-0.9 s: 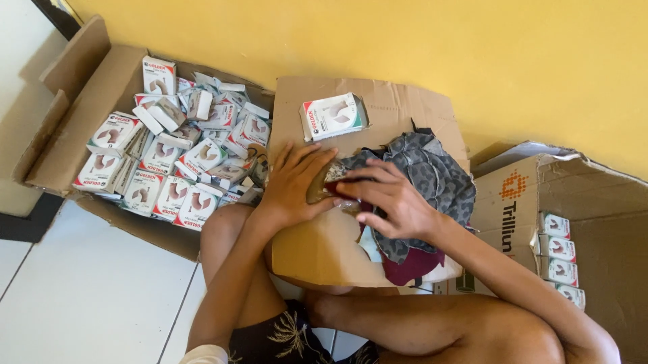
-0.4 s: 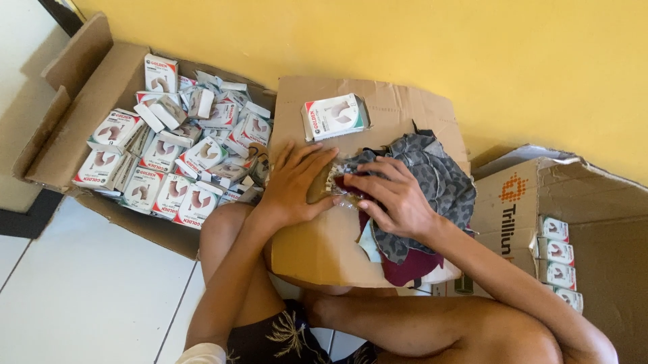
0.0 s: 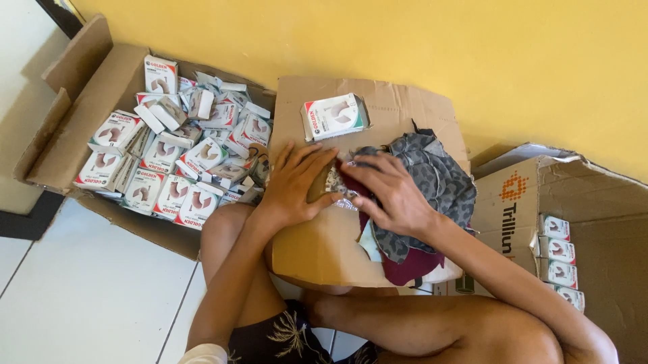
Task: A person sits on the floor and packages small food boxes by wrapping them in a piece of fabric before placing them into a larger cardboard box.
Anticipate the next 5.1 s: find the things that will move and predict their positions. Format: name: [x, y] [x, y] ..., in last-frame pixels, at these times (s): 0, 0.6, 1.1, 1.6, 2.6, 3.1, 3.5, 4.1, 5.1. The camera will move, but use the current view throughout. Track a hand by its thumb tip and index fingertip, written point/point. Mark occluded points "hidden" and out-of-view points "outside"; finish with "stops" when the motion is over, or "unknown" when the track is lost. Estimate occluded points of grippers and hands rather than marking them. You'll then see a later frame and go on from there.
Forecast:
right hand: [351, 201]/[343, 169] [356, 185]/[353, 156] [352, 192]/[352, 173] [347, 203]/[342, 186] [348, 205]/[340, 188] [346, 209]/[336, 188] [342, 195]/[335, 171] [352, 186]/[350, 166] [350, 198]/[354, 176]

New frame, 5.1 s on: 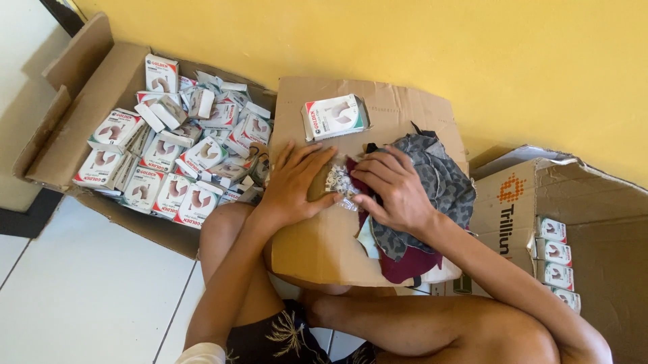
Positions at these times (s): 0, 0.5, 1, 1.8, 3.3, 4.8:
left hand: [340, 199]/[335, 150] [339, 200]/[336, 150] [337, 202]/[336, 149] [334, 204]/[336, 149] [333, 202]/[335, 152] [337, 167]/[341, 169]
right hand: [350, 198]/[354, 176] [349, 192]/[346, 173] [342, 190]/[335, 174] [360, 226]/[335, 197] [356, 199]/[354, 176] [373, 178]/[376, 174]

